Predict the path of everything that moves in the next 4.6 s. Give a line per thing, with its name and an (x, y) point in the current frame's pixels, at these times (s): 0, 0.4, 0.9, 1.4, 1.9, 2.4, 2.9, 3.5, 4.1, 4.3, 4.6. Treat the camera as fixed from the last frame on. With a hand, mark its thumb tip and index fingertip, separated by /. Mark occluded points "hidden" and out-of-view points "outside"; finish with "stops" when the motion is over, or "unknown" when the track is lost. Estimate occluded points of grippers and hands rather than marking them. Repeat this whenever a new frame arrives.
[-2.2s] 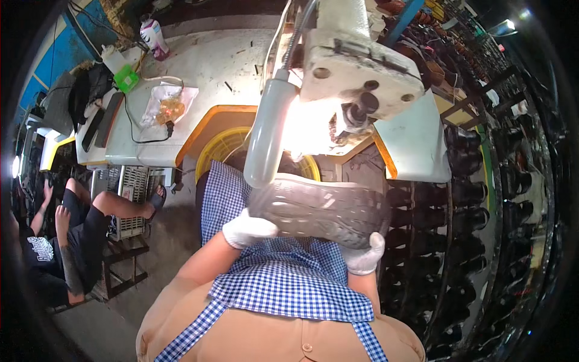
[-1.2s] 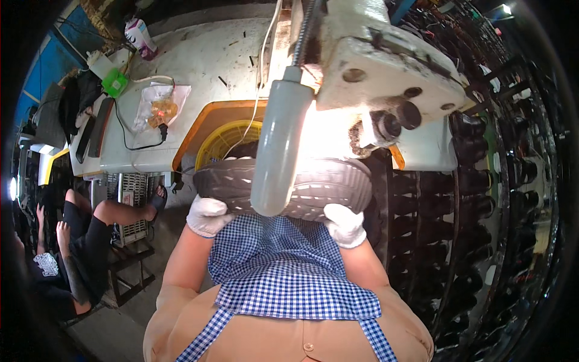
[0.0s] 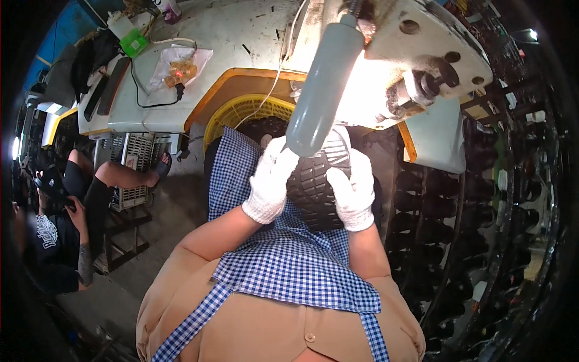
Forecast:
black shoe with treaded sole: (318, 181) (336, 159) (338, 159) (323, 164) (281, 154) (321, 148) (357, 174) (523, 106) (510, 106) stops
black shoe with treaded sole: hidden hidden hidden hidden hidden hidden hidden (493, 140) (475, 131) stops
left hand: (289, 155)/(299, 143) (309, 147)/(300, 108) (274, 136)/(275, 120) (243, 119)/(255, 106) (202, 129)/(207, 116) (328, 163)/(324, 127) (297, 154)/(314, 145) (283, 196)/(283, 191) (301, 200)/(300, 195) (307, 203)/(306, 199) (304, 206)/(302, 201)
right hand: (325, 174)/(341, 153) (338, 152)/(332, 122) (422, 164)/(414, 133) (344, 181)/(349, 142) (287, 176)/(291, 141) (331, 174)/(337, 131) (409, 200)/(410, 178) (516, 114)/(525, 109) (470, 127)/(486, 132) (464, 128)/(473, 135) (465, 126)/(486, 134)

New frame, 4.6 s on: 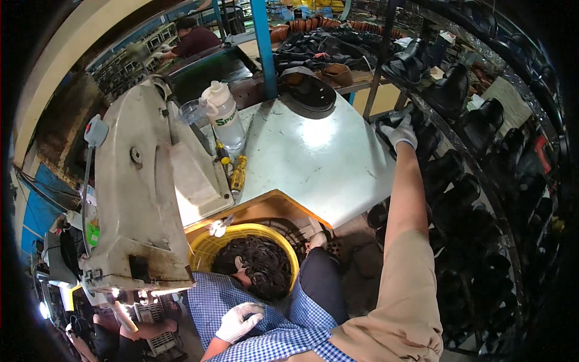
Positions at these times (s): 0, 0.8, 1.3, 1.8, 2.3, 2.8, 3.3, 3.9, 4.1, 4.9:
black shoe with treaded sole: (397, 123) (282, 283) (246, 290) (273, 296) (287, 279) (237, 292) (233, 304) (261, 295) (260, 277) (253, 286)
left hand: (261, 317)/(262, 312) (227, 307)/(233, 287) (202, 309)/(204, 298) (224, 336)/(226, 295) (229, 316)/(225, 273) (169, 312)/(176, 284) (169, 303)/(181, 282) (208, 294)/(212, 278) (208, 292)/(196, 268) (171, 291)/(170, 272)
right hand: (383, 129)/(410, 113) (280, 294)/(274, 273) (256, 308)/(241, 286) (318, 308)/(305, 282) (330, 300)/(328, 260) (248, 312)/(247, 274) (214, 311)/(207, 285) (242, 294)/(235, 273) (229, 291)/(225, 272) (254, 283)/(249, 251)

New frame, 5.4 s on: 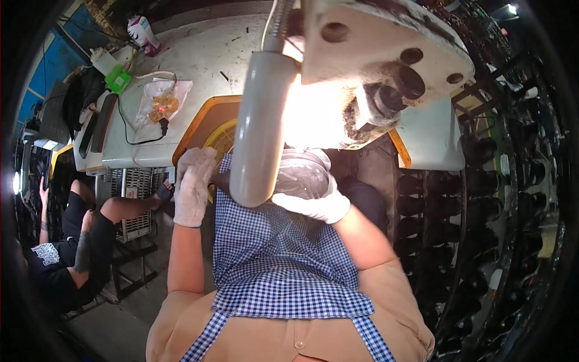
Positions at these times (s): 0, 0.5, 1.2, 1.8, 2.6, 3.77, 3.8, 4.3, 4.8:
black shoe with treaded sole: (280, 176) (317, 173) (271, 179) (301, 182) (350, 185) (466, 120) stops
black shoe with treaded sole: hidden hidden hidden hidden hidden (479, 150) (479, 150) (395, 214) (318, 223)
left hand: (196, 161)/(200, 148) (294, 202)/(285, 148) (207, 179)/(203, 150) (264, 198)/(261, 154) (279, 174)/(294, 158) (286, 210)/(289, 205) (287, 210)/(291, 205) (309, 198)/(328, 185) (261, 236)/(289, 189)
right hand: (280, 207)/(285, 159) (310, 201)/(310, 169) (286, 198)/(300, 178) (291, 200)/(293, 171) (399, 215)/(410, 190) (457, 148)/(465, 147) (458, 148)/(464, 148) (427, 249)/(438, 238) (363, 248)/(364, 200)

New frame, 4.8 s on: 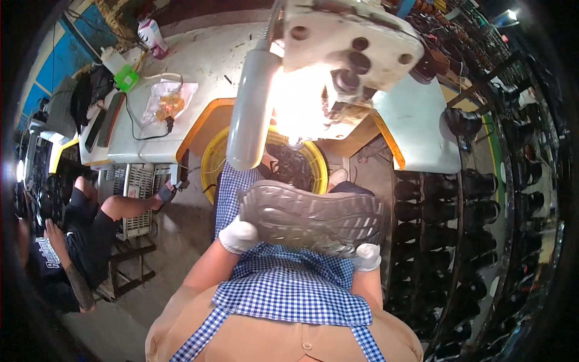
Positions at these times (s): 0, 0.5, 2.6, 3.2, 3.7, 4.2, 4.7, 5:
black shoe with treaded sole: (312, 217) (355, 184) (300, 178) (320, 178) (274, 176) (312, 166) (350, 185) (432, 196)
left hand: (257, 225)/(285, 185) (299, 205)/(321, 155) (290, 168)/(285, 145) (257, 170)/(262, 155) (190, 158)/(205, 150) (303, 185)/(298, 143) (278, 174)/(293, 165) (271, 198)/(274, 193)
right hand: (356, 244)/(358, 198) (396, 217)/(406, 179) (317, 181)/(321, 147) (392, 189)/(378, 156) (276, 196)/(286, 162) (309, 192)/(305, 151) (408, 199)/(410, 176) (452, 226)/(463, 213)

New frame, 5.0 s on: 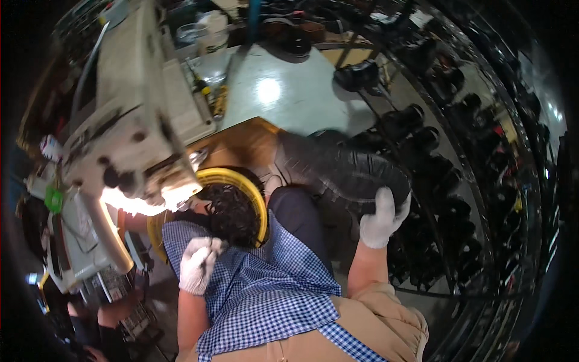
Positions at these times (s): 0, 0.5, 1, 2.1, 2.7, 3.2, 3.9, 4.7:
black shoe with treaded sole: (344, 170) (373, 95) stops
black shoe with treaded sole: (400, 121) (405, 120) (280, 221) (227, 221) (194, 237) (210, 245) (215, 216) (214, 221)
left hand: (206, 248)/(206, 242) (214, 239)/(216, 233) (222, 231)/(230, 210) (181, 252)/(180, 219) (134, 269)/(153, 240) (190, 237)/(184, 219) (196, 219)/(177, 197) (146, 232)/(151, 214)
right hand: (381, 186)/(388, 166) (382, 124)/(387, 110) (328, 222)/(336, 192) (285, 213)/(272, 187) (210, 247)/(193, 203) (205, 229)/(209, 192) (209, 216)/(201, 203) (247, 210)/(241, 168)

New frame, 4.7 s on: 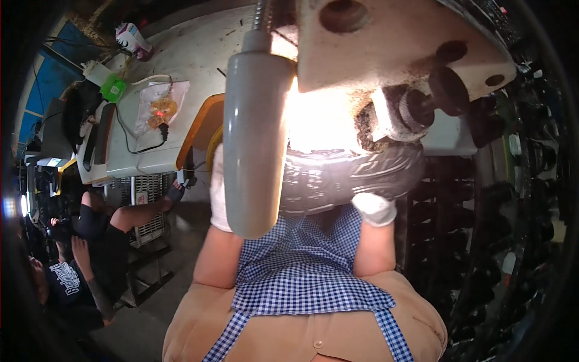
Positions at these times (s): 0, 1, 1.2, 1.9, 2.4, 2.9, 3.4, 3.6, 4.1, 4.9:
black shoe with treaded sole: (326, 179) (328, 164) (349, 174) (504, 169) (492, 164) stops
black shoe with treaded sole: (497, 196) (497, 196) (497, 196) (497, 196) (499, 210) (347, 213) (380, 174) (378, 182) (309, 183) (276, 185)
left hand: (230, 157)/(243, 140) (319, 185)/(308, 147) (315, 180)/(305, 151) (293, 191)/(296, 184) (309, 190)/(313, 185) (267, 200)/(294, 166) (334, 205)/(342, 155) (320, 209)/(337, 159) (230, 188)/(247, 145) (196, 185)/(216, 158)
right hand: (364, 183)/(372, 137) (330, 186)/(339, 137) (375, 188)/(382, 164) (486, 169)/(496, 166) (501, 210)/(509, 210) (382, 243)/(386, 190) (416, 204)/(423, 167) (410, 216)/(428, 172) (339, 209)/(350, 151) (296, 222)/(276, 176)

